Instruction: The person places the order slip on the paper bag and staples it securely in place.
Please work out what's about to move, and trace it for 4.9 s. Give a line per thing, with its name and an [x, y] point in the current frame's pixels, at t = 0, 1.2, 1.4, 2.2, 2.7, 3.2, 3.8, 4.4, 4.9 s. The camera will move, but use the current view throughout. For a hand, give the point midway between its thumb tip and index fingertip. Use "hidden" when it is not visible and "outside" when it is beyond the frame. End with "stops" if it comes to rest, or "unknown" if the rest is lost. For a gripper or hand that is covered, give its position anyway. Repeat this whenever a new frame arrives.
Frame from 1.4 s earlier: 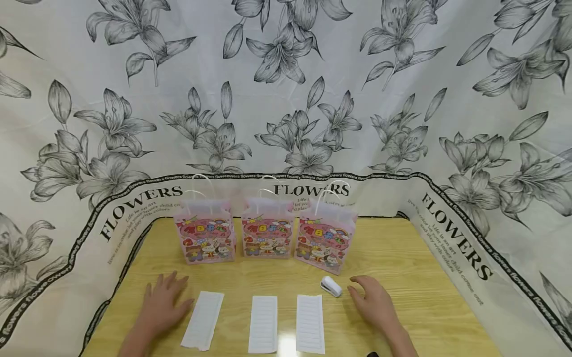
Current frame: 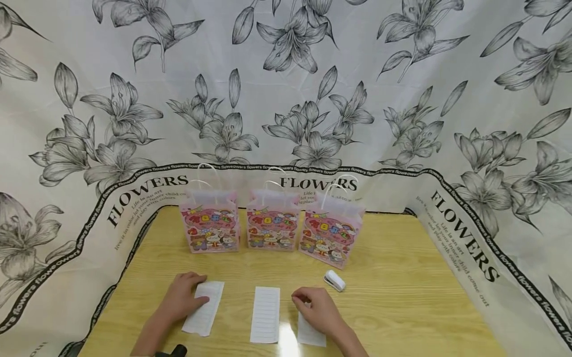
white order slip: [205, 308] [209, 298] [208, 283] [205, 229] [205, 221] [204, 224] [208, 229] [209, 232] [209, 235]
pink cartoon paper bag: [211, 224] [211, 224] [211, 224] [211, 224] [211, 224] [207, 231] [208, 237] [209, 241] [210, 244]
left hand: [220, 287] [219, 273] [217, 261] [209, 217] [204, 209] stops
right hand: [301, 297] [267, 277] [261, 268] [238, 209] [230, 198] [223, 203] [224, 211] unknown

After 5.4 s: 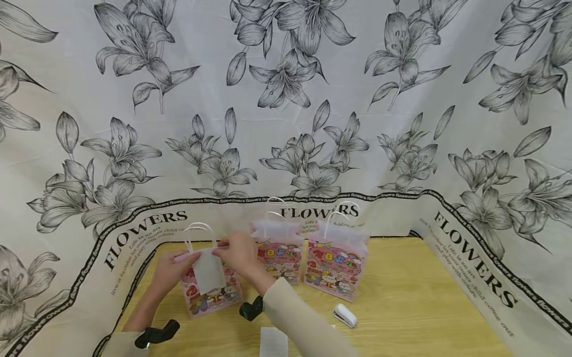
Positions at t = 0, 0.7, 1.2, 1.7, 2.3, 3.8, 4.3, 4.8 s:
small white stapler: [345, 315] [345, 315] [345, 315] [345, 315] [345, 316] [321, 285] [305, 294] [298, 286]
right hand: [223, 248] [222, 250] [240, 248] [304, 276] [353, 301] [322, 281] [309, 284] [306, 277]

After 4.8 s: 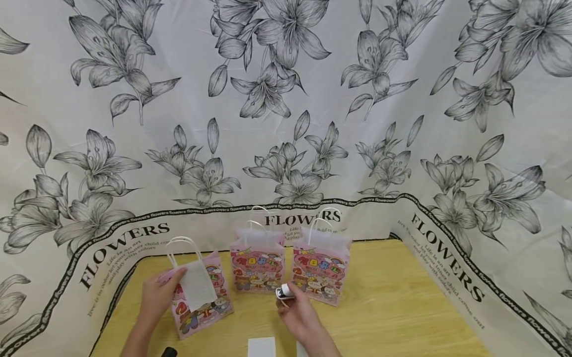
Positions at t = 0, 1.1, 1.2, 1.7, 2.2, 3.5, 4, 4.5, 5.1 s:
small white stapler: [284, 293] [207, 265] [200, 265] [180, 262] [187, 265] [194, 267] stops
left hand: [194, 271] [195, 271] [195, 272] [191, 273] [194, 271] [200, 267] [205, 269] [208, 267] [210, 269]
right hand: [292, 283] [211, 267] [204, 266] [188, 262] [196, 272] [202, 272] [208, 274] stops

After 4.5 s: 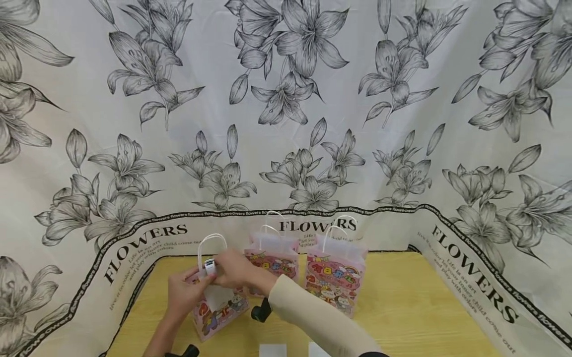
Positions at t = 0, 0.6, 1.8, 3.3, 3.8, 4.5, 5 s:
white order slip: [217, 292] [220, 291] [219, 288] [210, 270] stops
small white stapler: [210, 268] [211, 266] [211, 267] [293, 303] [319, 313] [352, 335] [362, 335]
pink cartoon paper bag: [218, 303] [221, 302] [218, 299] [211, 280] stops
left hand: [223, 269] [225, 270] [220, 269] [189, 249] [198, 287] [240, 329] [257, 341]
right hand: [221, 274] [224, 276] [221, 268] [295, 302] [319, 312] [352, 329] [363, 331]

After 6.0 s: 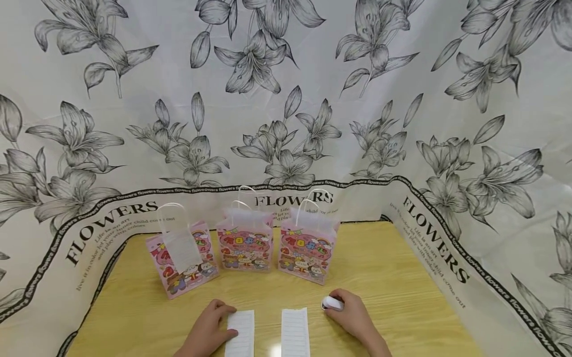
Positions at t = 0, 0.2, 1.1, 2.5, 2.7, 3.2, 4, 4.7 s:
white order slip: [240, 335] [238, 336] [233, 314] [245, 238] [247, 240] [248, 243] [245, 247] [243, 252]
pink cartoon paper bag: [245, 242] [245, 242] [245, 242] [245, 242] [249, 242] [249, 245] [248, 254] [247, 259]
left hand: [246, 321] [246, 319] [240, 292] [249, 230] stops
right hand: [332, 303] [333, 297] [290, 295] [272, 223] [270, 223] [268, 221] [263, 232] [262, 236]

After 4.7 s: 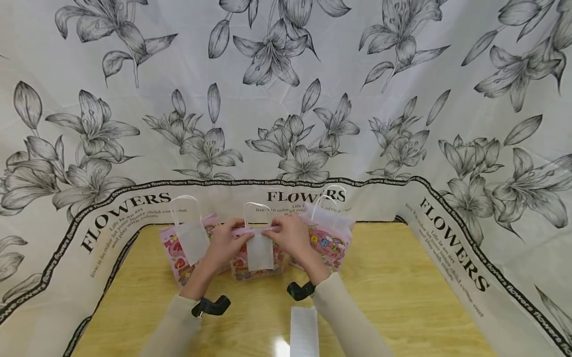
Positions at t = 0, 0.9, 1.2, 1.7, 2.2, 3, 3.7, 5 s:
small white stapler: [350, 305] [350, 305] [350, 305] [350, 305] [350, 305] [350, 305] [345, 305] [324, 282]
right hand: [275, 233] [274, 230] [274, 229] [273, 228] [280, 221] [346, 276] [352, 305] [321, 278]

